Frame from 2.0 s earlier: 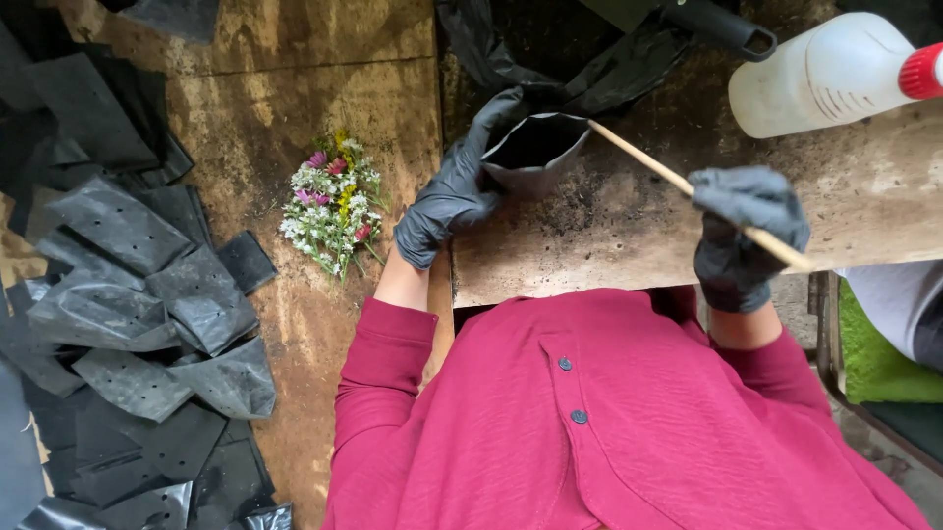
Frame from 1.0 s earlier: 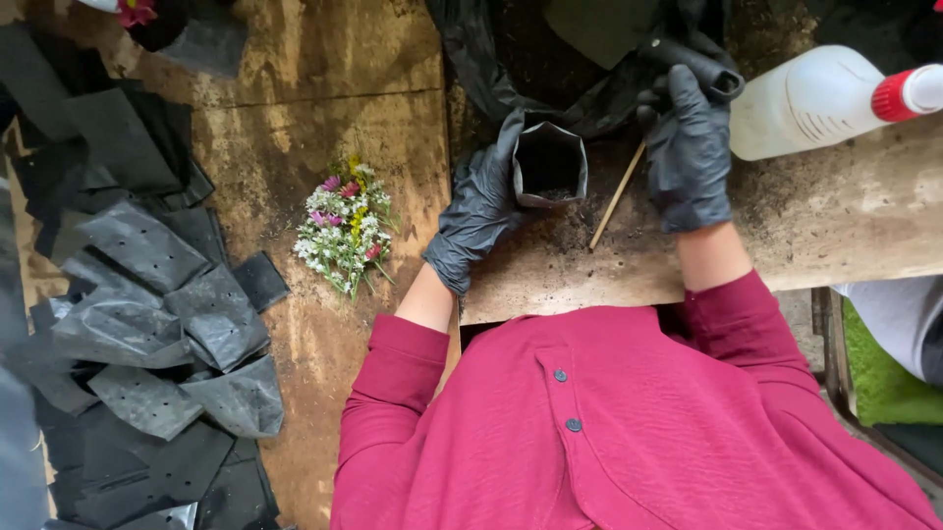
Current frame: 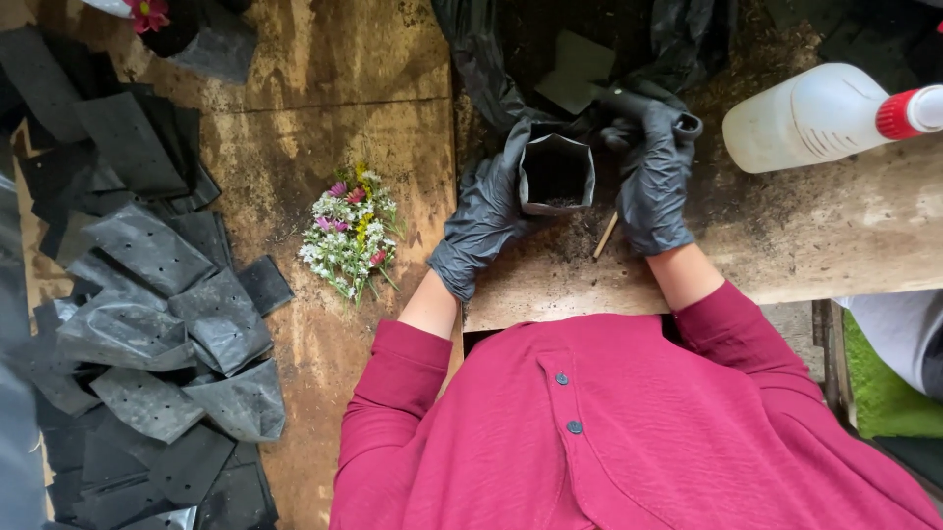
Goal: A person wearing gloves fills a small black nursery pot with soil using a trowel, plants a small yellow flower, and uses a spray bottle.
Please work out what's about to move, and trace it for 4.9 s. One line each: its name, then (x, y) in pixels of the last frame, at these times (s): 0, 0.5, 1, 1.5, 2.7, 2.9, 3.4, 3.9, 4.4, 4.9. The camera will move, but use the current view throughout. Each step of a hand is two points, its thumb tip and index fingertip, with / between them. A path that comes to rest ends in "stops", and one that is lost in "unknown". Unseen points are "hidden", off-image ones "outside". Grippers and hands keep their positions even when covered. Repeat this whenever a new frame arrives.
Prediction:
metal trowel with black handle: (606, 94) (657, 101) (682, 178) (649, 178) (593, 86) (590, 73) (661, 102) (655, 185) (673, 54) (651, 64)
right hand: (652, 104)/(647, 88) (732, 115)/(714, 106) (776, 176)/(755, 172) (708, 192)/(683, 175) (648, 90)/(638, 80) (628, 86)/(628, 69) (738, 117)/(723, 105) (718, 188)/(705, 183) (717, 61)/(696, 64) (672, 100)/(677, 76)

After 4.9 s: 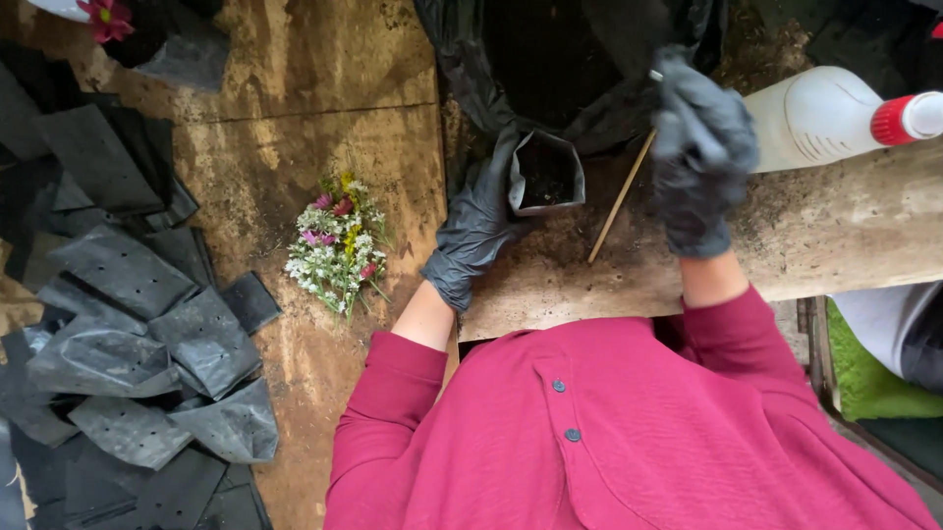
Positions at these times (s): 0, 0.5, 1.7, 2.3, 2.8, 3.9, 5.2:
metal trowel with black handle: (653, 71) (612, 77) (673, 182) (663, 175) (638, 114) (603, 83) (648, 204)
left hand: (538, 220)/(511, 131) (542, 218)/(521, 133) (545, 215)/(518, 136) (540, 209)/(515, 137) (553, 214)/(509, 142) (517, 173)/(523, 166) (510, 181)/(514, 173)
right hand: (671, 105)/(676, 79) (663, 89)/(650, 75) (754, 180)/(744, 176) (742, 216)/(713, 215) (687, 109)/(679, 101) (660, 94)/(646, 80) (695, 235)/(679, 224)

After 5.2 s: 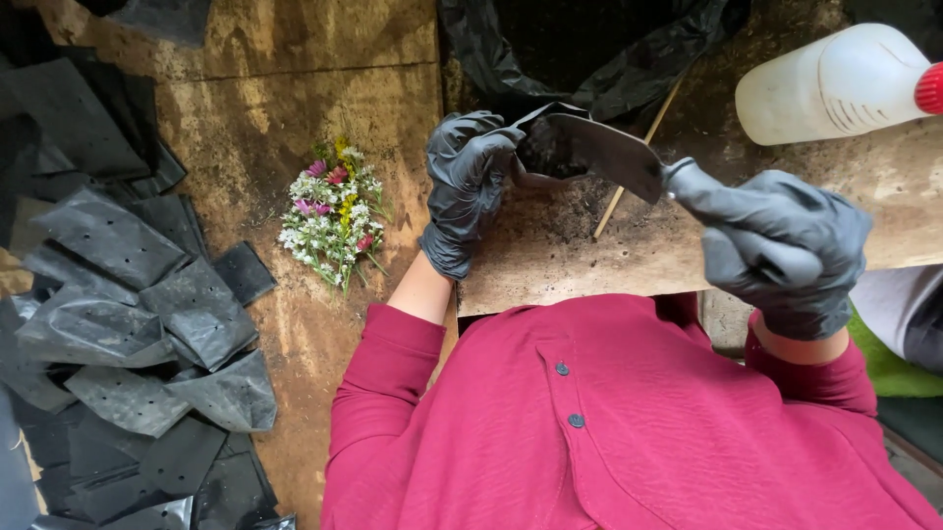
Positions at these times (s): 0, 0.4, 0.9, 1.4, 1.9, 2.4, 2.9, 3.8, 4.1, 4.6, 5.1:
small black plastic nursery pot: (550, 149) (556, 151) (555, 146) (557, 146) (554, 150) (552, 152) (551, 148) (552, 154) (568, 153) stops
thin wooden stick: (647, 140) (647, 140) (647, 140) (647, 140) (647, 140) (647, 140) (647, 140) (647, 140) (647, 140) (656, 200) (732, 269)
metal trowel with black handle: (660, 177) (709, 14) (633, 16) (622, 40) (693, 110) (690, 157) (654, 170) (642, 31) stops
left hand: (512, 150)/(517, 141) (514, 150)/(520, 141) (509, 153)/(516, 145) (509, 155)/(517, 144) (508, 157)/(518, 146) (508, 150)/(520, 140) (504, 156)/(516, 146) (488, 152)/(505, 146) (497, 144)/(516, 131) (519, 149)/(529, 131) (526, 143)/(546, 125)
right hand: (710, 211)/(693, 199) (734, 22)/outside (657, 45)/(658, 15) (697, 45)/(674, 31) (797, 114)/(756, 104) (773, 150)/(744, 142) (730, 205)/(687, 198) (610, 133)/(605, 87) (652, 219)/(627, 186) (624, 253)/(604, 222) (637, 219)/(625, 209)

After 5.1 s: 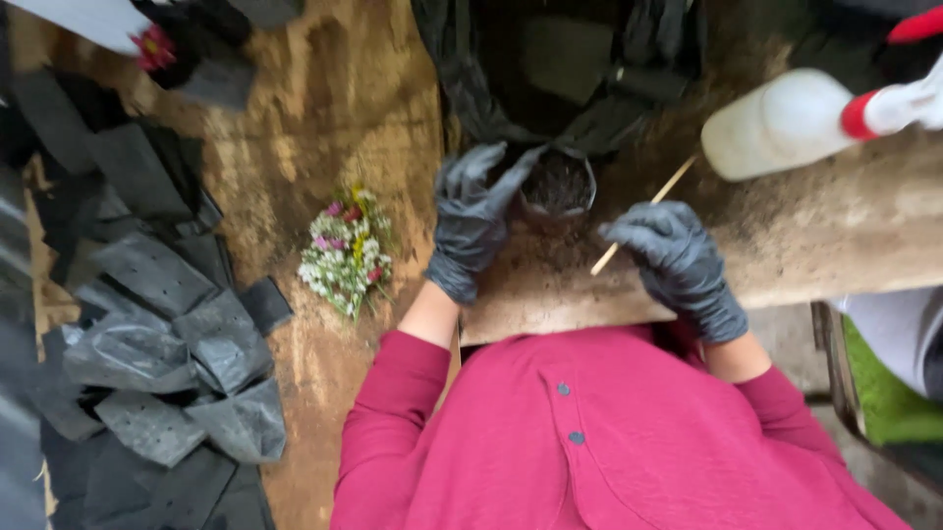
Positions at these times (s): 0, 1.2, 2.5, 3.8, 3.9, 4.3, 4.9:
small black plastic nursery pot: (557, 187) (550, 183) (540, 183) (553, 189) (553, 187) (545, 190) (530, 192)
thin wooden stick: (645, 213) (611, 228) (576, 201) (605, 174) (592, 176) (582, 170) (619, 185)
left hand: (521, 177)/(537, 160) (520, 209)/(523, 210) (517, 203)/(525, 217) (528, 213)/(529, 218) (525, 209)/(533, 207) (532, 200)/(521, 216) (511, 227)/(516, 205)
right hand: (626, 241)/(615, 232) (585, 194)/(594, 192) (543, 191)/(551, 197) (589, 163)/(594, 196) (581, 171)/(589, 179) (569, 174)/(572, 172) (602, 177)/(618, 170)

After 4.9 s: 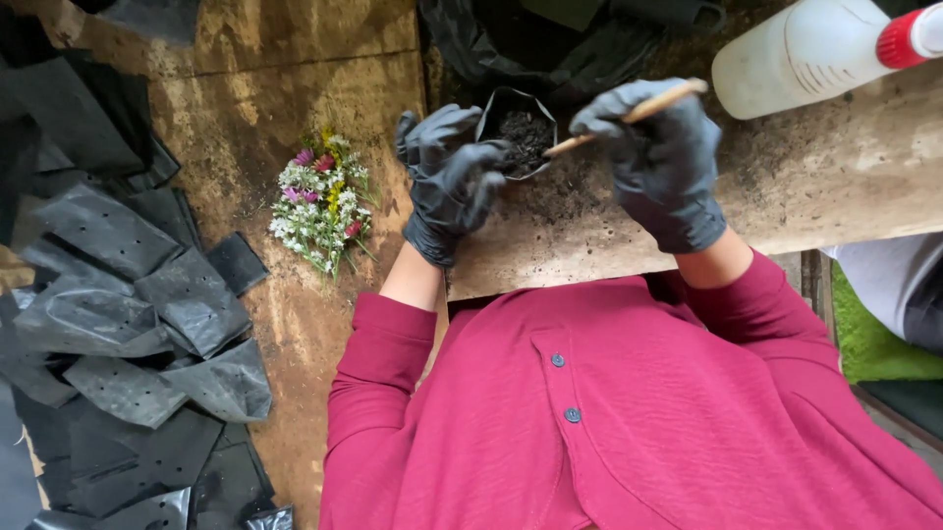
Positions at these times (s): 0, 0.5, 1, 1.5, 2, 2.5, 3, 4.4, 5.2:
small black plastic nursery pot: (517, 135) (511, 135) (513, 139) (525, 155) (537, 152) (532, 147) (532, 156) stops
thin wooden stick: (622, 119) (567, 119) (600, 129) (547, 119) (599, 135) (628, 129) (676, 137) (646, 149) (736, 194)
left hand: (496, 175)/(501, 151) (519, 179)/(523, 168) (540, 193)/(476, 84) (499, 93)/(519, 85) (520, 141)/(506, 98) (550, 183)/(493, 87) (481, 152)/(485, 150) (536, 182)/(503, 130) (545, 189)/(497, 98)
right hand: (599, 116)/(617, 107) (546, 120)/(549, 113) (580, 129)/(565, 124) (519, 126)/(519, 118) (591, 111)/(564, 135) (640, 134)/(603, 150) (669, 131)/(683, 127) (622, 143)/(640, 144) (744, 213)/(742, 197)

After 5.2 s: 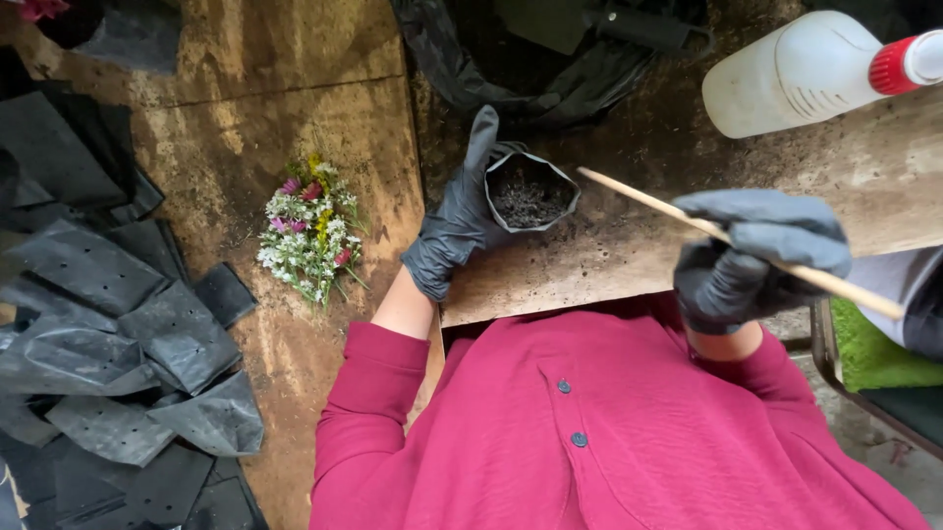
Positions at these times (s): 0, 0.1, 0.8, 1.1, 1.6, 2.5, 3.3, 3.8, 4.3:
small black plastic nursery pot: (529, 191) (527, 185) (535, 189) (528, 179) (528, 178) (519, 179) (516, 178) (525, 178) (527, 180)
thin wooden stick: (737, 241) (726, 237) (580, 162) stops
metal trowel with black handle: (597, 19) (597, 19) (597, 19) (585, 33) (560, 72) (667, 170) (638, 210) (669, 140) (584, 77)
left hand: (541, 214)/(490, 127) (545, 223)/(477, 121) (541, 223)/(490, 131) (541, 209)/(491, 117) (536, 198)/(489, 108) (517, 188)/(470, 113) (488, 180)/(467, 112) (513, 186)/(477, 117) (529, 200)/(481, 121)
right hand: (746, 263)/(743, 241) (729, 265)/(719, 235) (648, 104)/(677, 62) (630, 39)/(636, 23) (617, 70)/(621, 73) (764, 173)/(740, 164) (677, 260)/(711, 230) (712, 191)/(711, 178) (627, 92)/(626, 81)

